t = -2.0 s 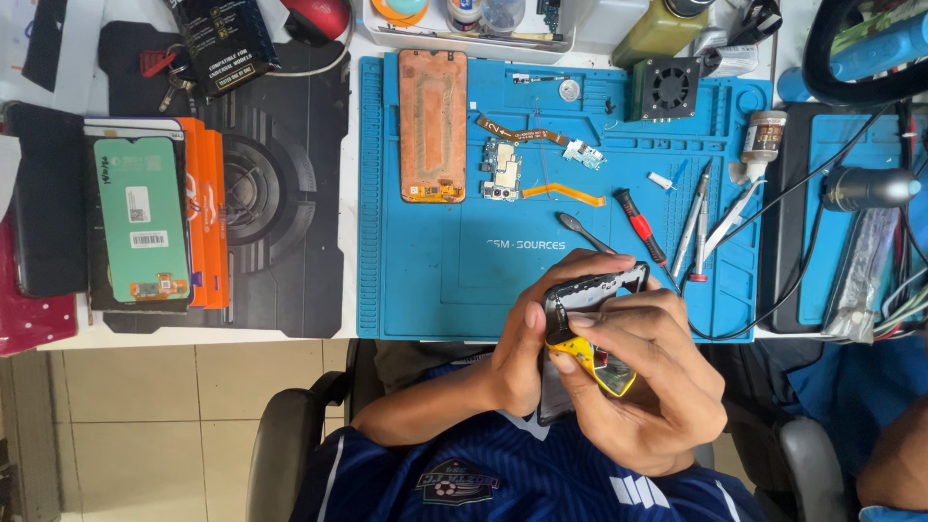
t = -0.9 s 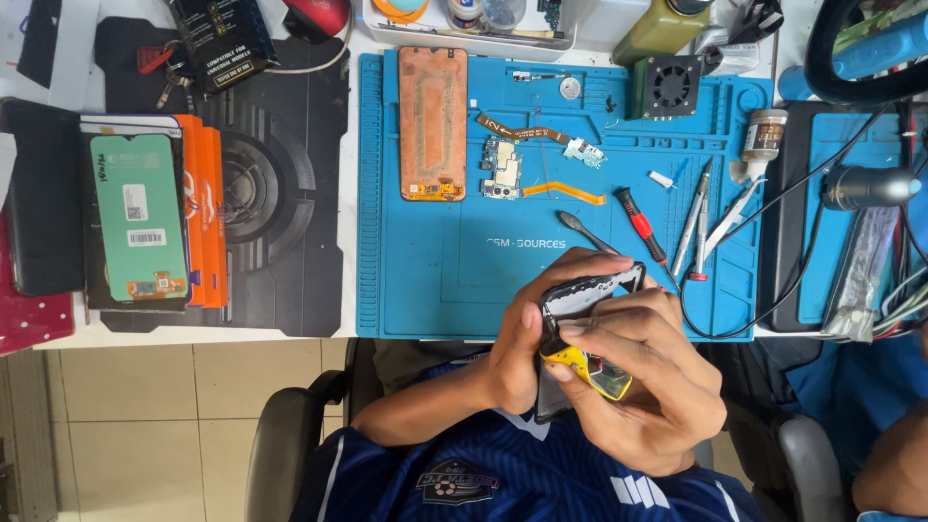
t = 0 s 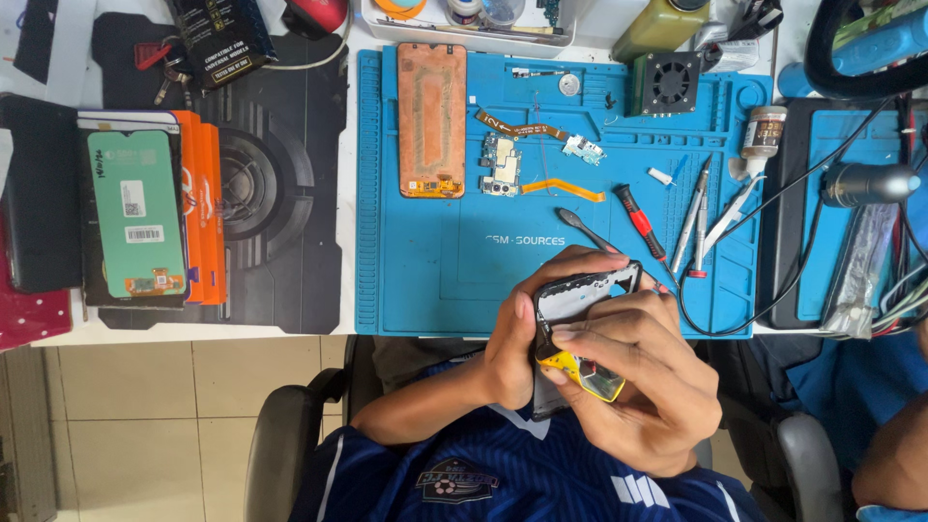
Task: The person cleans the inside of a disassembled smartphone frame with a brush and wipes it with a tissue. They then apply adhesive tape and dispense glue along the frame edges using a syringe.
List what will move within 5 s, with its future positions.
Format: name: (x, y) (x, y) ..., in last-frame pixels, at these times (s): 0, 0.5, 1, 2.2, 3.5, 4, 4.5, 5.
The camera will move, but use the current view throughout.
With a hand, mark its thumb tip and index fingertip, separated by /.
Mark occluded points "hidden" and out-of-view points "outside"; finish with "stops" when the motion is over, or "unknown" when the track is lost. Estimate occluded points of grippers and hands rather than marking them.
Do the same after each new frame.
black and silver smartphone frame: (566, 310) (569, 312) (564, 309) (575, 346) (561, 223) (563, 212) stops
yellow glue tube with black nozzle: (583, 371) (585, 374) (704, 392) (772, 292) (605, 408) (605, 392) stops
left hand: (517, 298)/(611, 266) (522, 298)/(613, 271) (470, 292)/(549, 233) (535, 294)/(616, 260) (548, 258)/(630, 55) (521, 200)/(634, 38) (529, 196)/(635, 41) (526, 201)/(631, 46)
right hand: (549, 365)/(573, 330) (551, 368)/(574, 335) (685, 399)/(723, 347) (789, 318)/(766, 260) (571, 400)/(584, 367) (569, 389)/(587, 351) (565, 385)/(582, 350) (564, 381)/(581, 346)

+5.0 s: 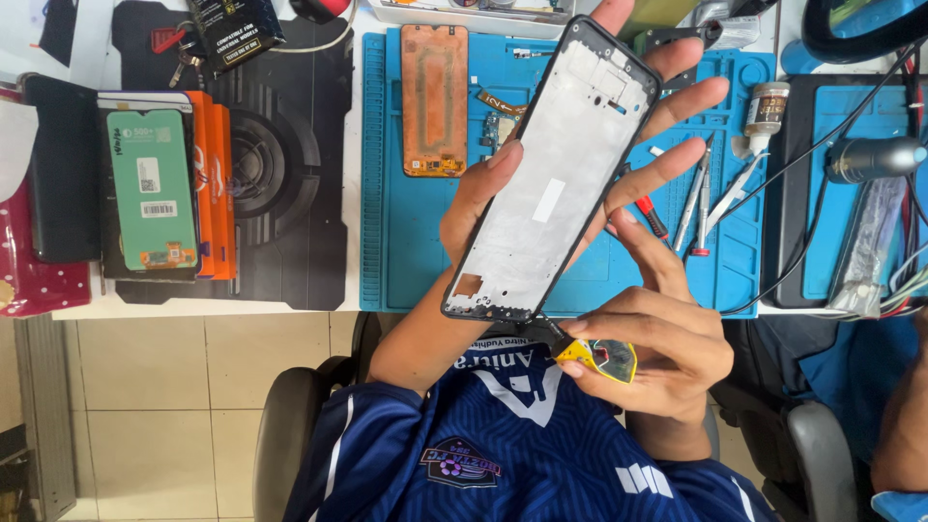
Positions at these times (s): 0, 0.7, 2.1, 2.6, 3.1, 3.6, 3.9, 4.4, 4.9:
black and silver smartphone frame: (557, 173) (557, 176) (564, 186) (564, 187) (566, 188) (574, 192) stops
left hand: (514, 155)/(620, 12) (516, 157)/(622, 17) (524, 165)/(638, 39) (529, 171)/(643, 35) (532, 176)/(646, 44) (548, 188)/(660, 47) (549, 192)/(658, 51) (550, 193)/(662, 53) (553, 197)/(662, 61)

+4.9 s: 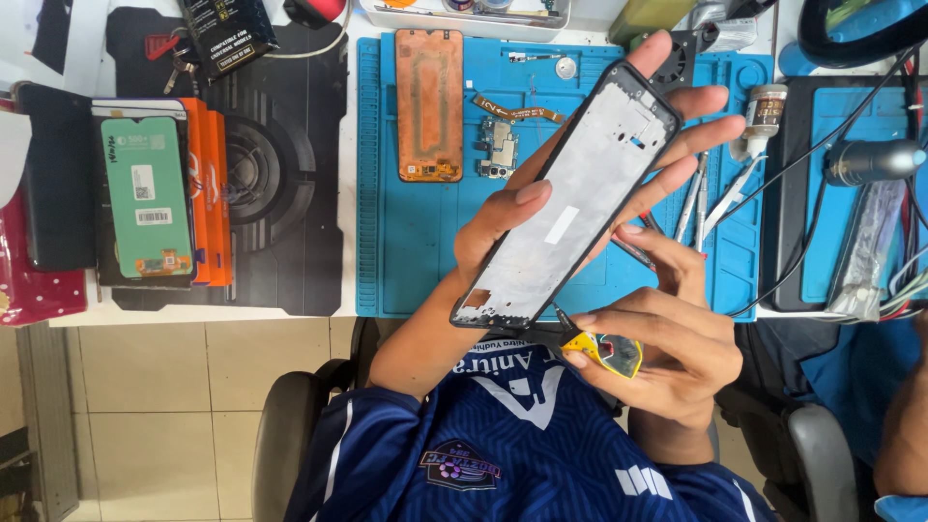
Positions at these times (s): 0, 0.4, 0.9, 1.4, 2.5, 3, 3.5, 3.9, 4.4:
left hand: (547, 198)/(658, 60) (547, 207)/(657, 67) (556, 211)/(666, 71) (558, 213)/(665, 79) (554, 218)/(662, 83) (553, 218)/(663, 84) (556, 218)/(668, 89) stops

